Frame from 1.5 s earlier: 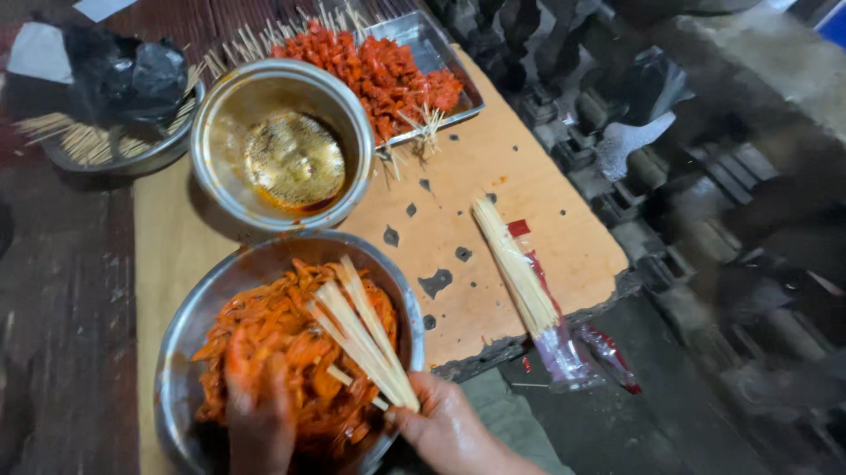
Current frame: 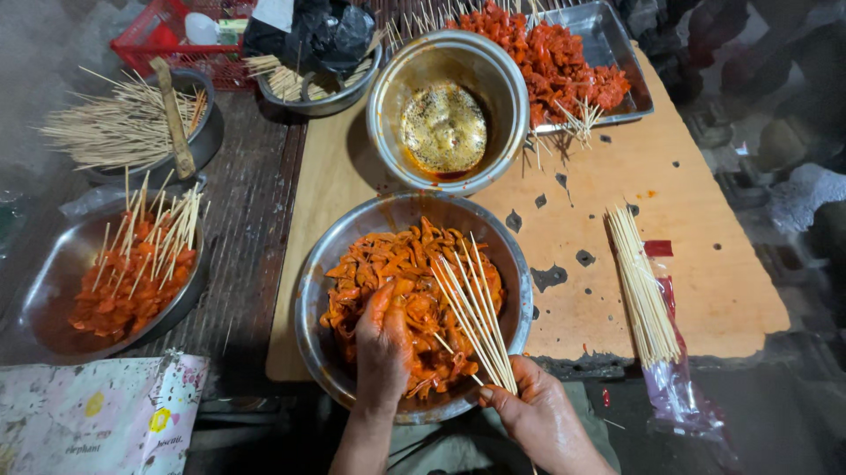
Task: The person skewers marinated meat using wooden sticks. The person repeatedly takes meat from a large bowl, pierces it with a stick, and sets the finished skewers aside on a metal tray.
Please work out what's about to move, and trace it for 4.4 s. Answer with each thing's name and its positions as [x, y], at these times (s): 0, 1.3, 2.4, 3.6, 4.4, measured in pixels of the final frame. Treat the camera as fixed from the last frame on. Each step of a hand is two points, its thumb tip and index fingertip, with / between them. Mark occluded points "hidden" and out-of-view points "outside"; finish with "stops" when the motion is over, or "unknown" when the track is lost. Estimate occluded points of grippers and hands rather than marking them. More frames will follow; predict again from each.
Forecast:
bunch of wooden skewers: [481, 327] [525, 313] [518, 332] [584, 312] [578, 312]
wooden skewer loaded with meat: [439, 340] [482, 309] [470, 327] [535, 298] [523, 296]
left hand: [398, 299]/[411, 283] [393, 292]/[392, 274] [427, 285]/[435, 262] [438, 265]/[445, 257] [451, 259]/[456, 258]
right hand: [485, 391]/[482, 383] [526, 370]/[518, 358] [522, 387]/[514, 381] [571, 360]/[567, 360] [567, 360]/[562, 355]

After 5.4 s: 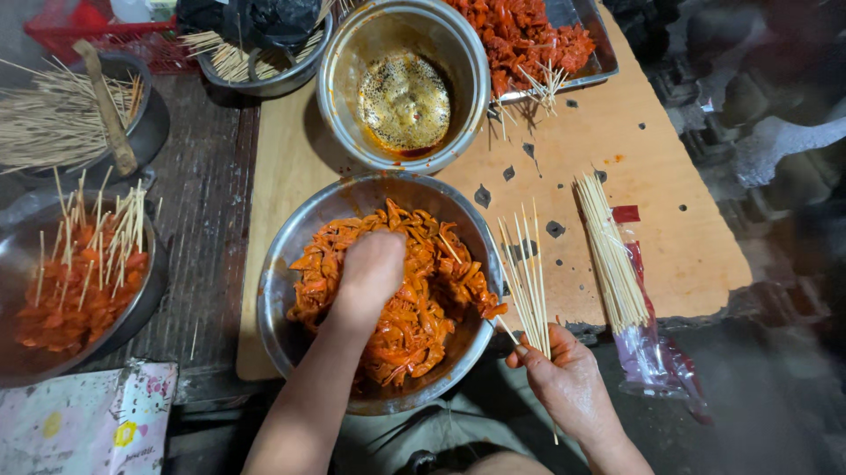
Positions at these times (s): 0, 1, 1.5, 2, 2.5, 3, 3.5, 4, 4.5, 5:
bunch of wooden skewers: [529, 298] [571, 281] [556, 285] [559, 281] [553, 289] [529, 299] [510, 309] [556, 272] [546, 287] [497, 314]
wooden skewer loaded with meat: [477, 289] [517, 266] [503, 276] [507, 276] [499, 282] [477, 293] [457, 305] [504, 265] [498, 282] [448, 317]
left hand: [389, 255]/[394, 252] [427, 308]/[434, 300] [439, 285]/[444, 284] [410, 292]/[416, 291] [435, 332]/[437, 333] [404, 277]/[406, 268] [362, 253]/[363, 234] [439, 295]/[442, 297] [432, 293]/[436, 284] [380, 262]/[386, 246]
right hand: [522, 349]/[518, 346] [559, 332]/[556, 325] [544, 336]/[541, 331] [546, 335]/[543, 330] [542, 341]/[539, 337] [527, 351]/[522, 345] [511, 366]/[504, 358] [545, 325]/[542, 320] [540, 338]/[535, 333] [505, 371]/[501, 368]

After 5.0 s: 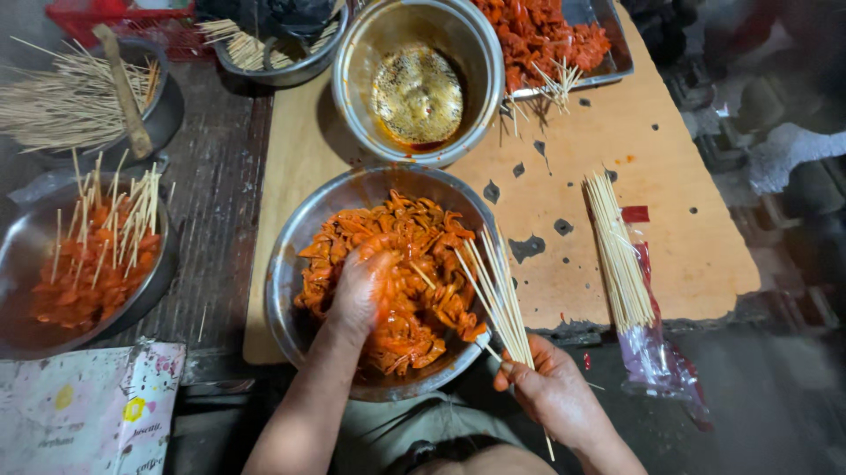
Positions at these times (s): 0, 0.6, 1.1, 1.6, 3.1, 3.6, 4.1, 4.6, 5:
bunch of wooden skewers: [504, 310] [490, 316] [477, 324] [460, 313] [466, 323] [450, 307] [438, 307] [452, 308] [449, 308]
wooden skewer loaded with meat: [455, 311] [444, 316] [432, 320] [417, 310] [420, 330] [407, 317] [404, 311] [409, 311] [401, 307]
left hand: [388, 254]/[395, 238] [382, 253]/[386, 239] [387, 264]/[400, 253] [370, 263]/[378, 245] [366, 295]/[382, 271] [367, 290]/[367, 267] [381, 282]/[385, 265] [369, 279]/[375, 263] [351, 264]/[357, 248]
right hand: [510, 366]/[505, 364] [497, 378]/[492, 371] [481, 382]/[477, 376] [461, 365]/[456, 361] [468, 386]/[463, 379] [451, 367]/[448, 365] [435, 367]/[433, 362] [448, 371]/[446, 364] [456, 370]/[448, 353]

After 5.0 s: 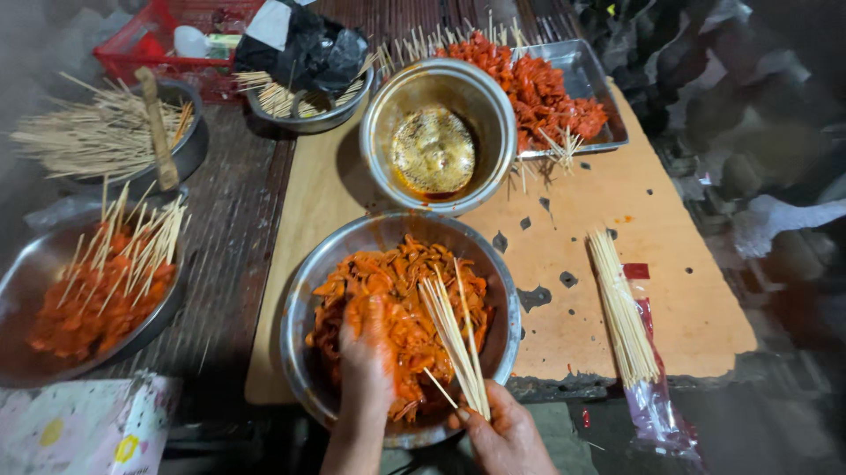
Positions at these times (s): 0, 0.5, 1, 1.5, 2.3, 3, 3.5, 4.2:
bunch of wooden skewers: [460, 350] [517, 146] [499, 153] [526, 321] [498, 356] [536, 338] [583, 332] [557, 337]
wooden skewer loaded with meat: [408, 348] [472, 176] [461, 190] stops
single wooden skewer: hidden hidden hidden hidden [461, 362] [511, 358] [547, 334] [521, 336]
left hand: [372, 303]/[376, 288] [370, 328]/[363, 307] [385, 303]/[380, 283] [416, 291]/[413, 286] [425, 326]/[422, 304] [428, 333]/[431, 304] [446, 292]/[450, 289] [451, 278]/[450, 263]
right hand: [466, 412]/[459, 395] [511, 201]/[519, 190] [506, 204]/[510, 197] [545, 380]/[534, 384] [509, 415]/[514, 432] [539, 398]/[534, 405] [577, 385]/[574, 392] [556, 392]/[552, 400]

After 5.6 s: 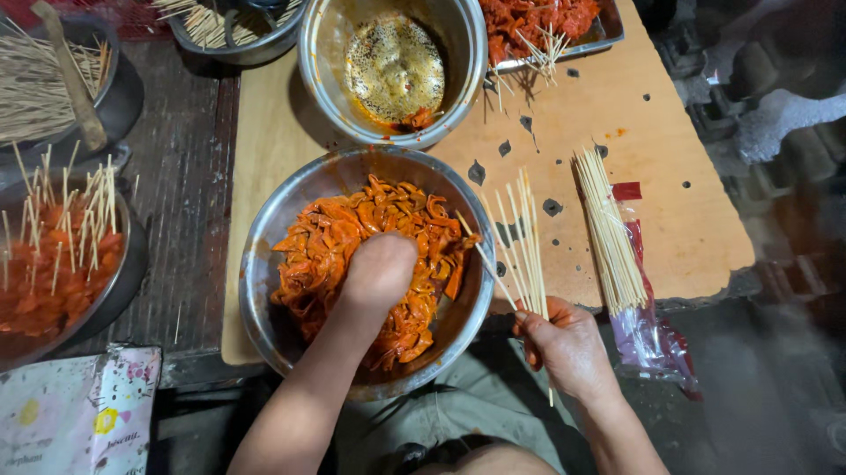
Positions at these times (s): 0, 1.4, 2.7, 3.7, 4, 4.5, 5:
bunch of wooden skewers: [524, 257] [511, 256] [487, 267] [477, 275] [479, 272] [471, 268] [476, 264]
single wooden skewer: [486, 261] [473, 263] [450, 280] [441, 289] [442, 286] [435, 281] [435, 277]
left hand: [397, 258]/[401, 261] [410, 316]/[413, 310] [360, 343]/[363, 327] [363, 353]/[367, 349] [404, 328]/[416, 309] [307, 274]/[284, 230] [381, 262]/[347, 201]
right hand: [524, 315]/[517, 318] [510, 316]/[504, 315] [492, 328]/[485, 330] [483, 339]/[477, 336] [487, 337]/[479, 338] [478, 331]/[469, 329] [481, 330]/[471, 326]

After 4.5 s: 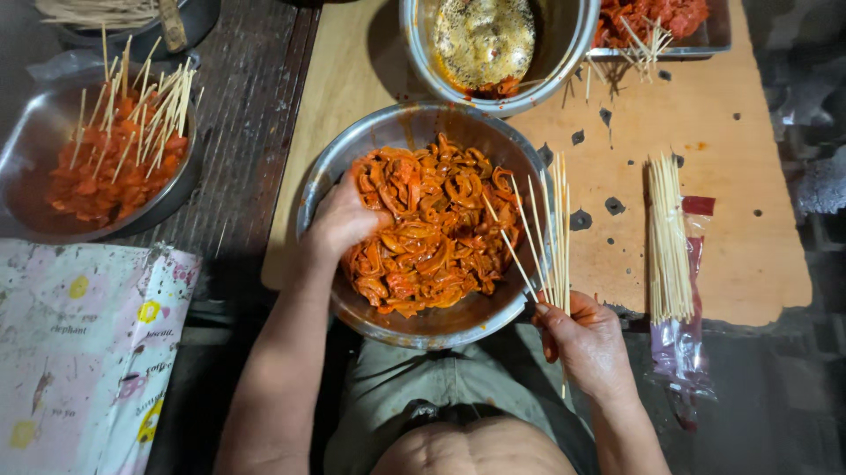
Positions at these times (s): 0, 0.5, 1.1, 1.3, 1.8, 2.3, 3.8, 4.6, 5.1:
bunch of wooden skewers: [554, 244] [564, 240] [564, 242] [555, 250] [500, 275] [490, 282] [475, 276] [503, 260] [505, 256]
single wooden skewer: [512, 249] [516, 245] [522, 244] [517, 258] [466, 284] [455, 297] [454, 306] [464, 282] [465, 273]
piece of marinated meat: hidden hidden hidden hidden [391, 242] [389, 227] [412, 255] [422, 237] [432, 230]
left hand: [384, 214]/[369, 165] [462, 219]/[439, 149] [397, 289]/[396, 296] [411, 287]/[408, 290] [398, 236]/[408, 245] [388, 228]/[396, 208] [402, 252]/[415, 234] [388, 231]/[407, 224] [401, 230]/[420, 220]
right hand: [546, 308]/[536, 304] [554, 308]/[543, 302] [553, 305]/[546, 311] [549, 314]/[540, 319] [508, 338]/[505, 348] [502, 347]/[502, 362] [488, 343]/[483, 345] [506, 329]/[495, 328] [503, 319]/[493, 319]

